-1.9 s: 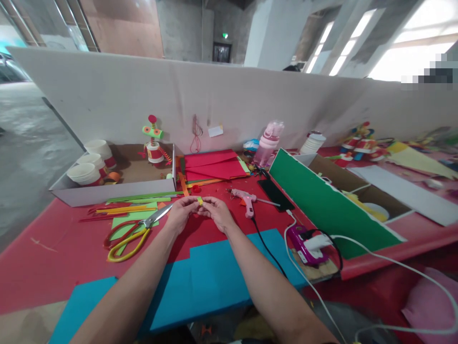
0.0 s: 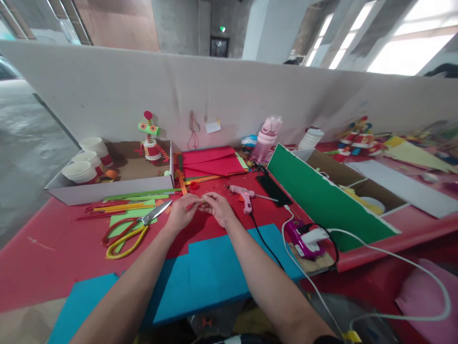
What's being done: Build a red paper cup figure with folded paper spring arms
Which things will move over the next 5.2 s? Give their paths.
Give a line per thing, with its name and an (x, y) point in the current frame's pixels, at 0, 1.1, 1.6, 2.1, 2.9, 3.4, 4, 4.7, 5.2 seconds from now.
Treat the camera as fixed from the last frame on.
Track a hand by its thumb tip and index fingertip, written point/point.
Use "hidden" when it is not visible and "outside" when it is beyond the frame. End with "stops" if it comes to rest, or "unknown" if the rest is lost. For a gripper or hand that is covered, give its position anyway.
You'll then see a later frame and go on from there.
yellow-handled scissors: (140, 226) (140, 226) (140, 226) (142, 225) (168, 225) (175, 228) stops
left hand: (200, 203)/(205, 201) (199, 200)/(199, 199) (198, 200)/(198, 200) (129, 233)/(134, 222) (159, 238)/(167, 217) (167, 236)/(175, 218) stops
right hand: (204, 196)/(204, 197) (199, 199)/(200, 196) (199, 198)/(201, 196) (200, 200)/(203, 196) (200, 200)/(202, 195) (198, 202)/(200, 195) stops

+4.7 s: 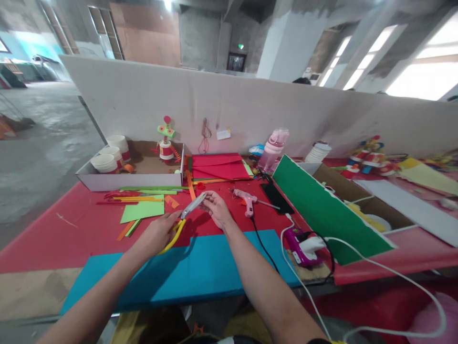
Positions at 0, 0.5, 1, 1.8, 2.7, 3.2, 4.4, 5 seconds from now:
yellow-handled scissors: (180, 219) (180, 219) (182, 218) (148, 206) (144, 208) stops
left hand: (174, 225)/(183, 214) (173, 227)/(181, 212) (176, 224)/(183, 212) (139, 211)/(150, 197) (200, 197)/(201, 196) (196, 192)/(199, 191) (199, 194)/(198, 195) (200, 198)/(198, 194)

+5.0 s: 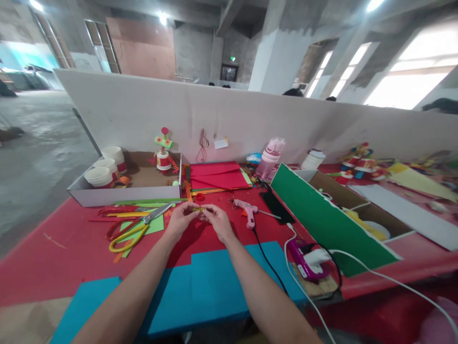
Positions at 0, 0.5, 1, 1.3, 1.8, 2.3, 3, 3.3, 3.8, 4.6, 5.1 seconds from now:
left hand: (201, 211)/(198, 207) (199, 212)/(199, 208) (199, 207)/(198, 210) (194, 205)/(192, 208) (196, 208)/(194, 205) (200, 212)/(199, 208) (192, 204)/(190, 207) (194, 206)/(191, 207) (198, 207)/(198, 209) stops
right hand: (203, 210)/(201, 206) (207, 206)/(204, 206) (202, 213)/(201, 208) (204, 211)/(203, 205) (217, 204)/(214, 199) (205, 209)/(204, 208) (206, 209)/(205, 204) (210, 205)/(209, 204) (203, 211)/(202, 208) (211, 204)/(207, 205) (204, 211)/(204, 208)

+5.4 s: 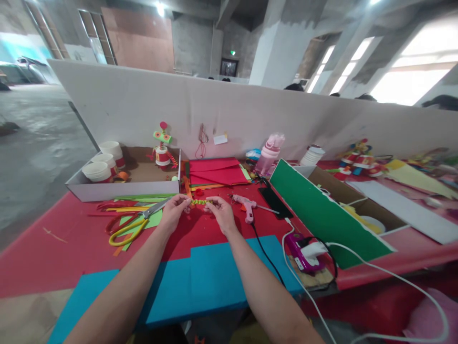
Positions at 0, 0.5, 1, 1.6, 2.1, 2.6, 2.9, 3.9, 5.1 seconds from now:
yellow-green folded paper spring: (199, 202) (200, 204) (199, 203) (202, 204) (199, 199) (206, 190) (194, 177) (192, 182) (192, 182)
wide orange paper strip: (188, 187) (188, 187) (188, 187) (188, 187) (188, 187) (188, 187) (188, 187) (198, 182) (201, 209)
left hand: (192, 199)/(190, 200) (198, 204)/(196, 201) (193, 199)/(190, 201) (196, 201)/(196, 200) (193, 201)/(191, 201) (198, 199)/(197, 201) (203, 208)/(202, 211) (203, 211)/(204, 213) (201, 213)/(200, 220)
right hand: (207, 202)/(207, 199) (205, 203)/(204, 203) (207, 203)/(206, 200) (204, 204)/(204, 202) (208, 202)/(210, 196) (201, 190)/(202, 193) (189, 178)/(193, 180) (200, 179)/(203, 181) (207, 196)/(211, 205)

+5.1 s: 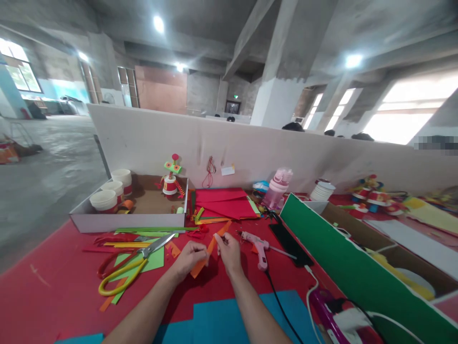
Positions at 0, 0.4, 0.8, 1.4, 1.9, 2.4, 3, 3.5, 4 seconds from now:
wide orange paper strip: (209, 250) (206, 266) (206, 269) (201, 269) (199, 274) (198, 275) (198, 278) (199, 275) (201, 276)
red-green folded paper spring: hidden hidden hidden (194, 208) (192, 238) (188, 250) (188, 255) (196, 243) (206, 238)
left hand: (208, 256)/(206, 265) (205, 270)/(206, 280) (208, 269)/(211, 277) (210, 265)/(208, 269) (211, 266)/(213, 272) (211, 262)/(214, 263) (213, 265)/(215, 262) (211, 267)/(209, 261) (213, 263)/(213, 261)
right hand: (215, 233)/(218, 244) (216, 234)/(216, 240) (204, 220)/(204, 215) (192, 210)/(190, 205) (187, 243)/(185, 232) (184, 253)/(185, 239) (190, 260)/(187, 249) (198, 238)/(195, 246) (209, 231)/(203, 245)

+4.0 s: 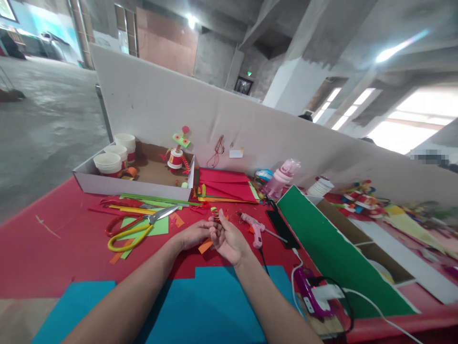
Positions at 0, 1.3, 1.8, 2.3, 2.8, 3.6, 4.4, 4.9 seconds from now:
wide orange paper strip: (208, 245) (221, 220) stops
left hand: (217, 236)/(217, 234) (222, 224)/(216, 232) (201, 208)/(200, 214) (202, 212)/(197, 208) (198, 207)/(198, 204) (191, 210)/(196, 209) (177, 220)/(179, 223) (195, 214)/(199, 215)
right hand: (218, 208)/(211, 219) (225, 210)/(214, 215) (223, 211)/(219, 220) (221, 212)/(221, 223) stops

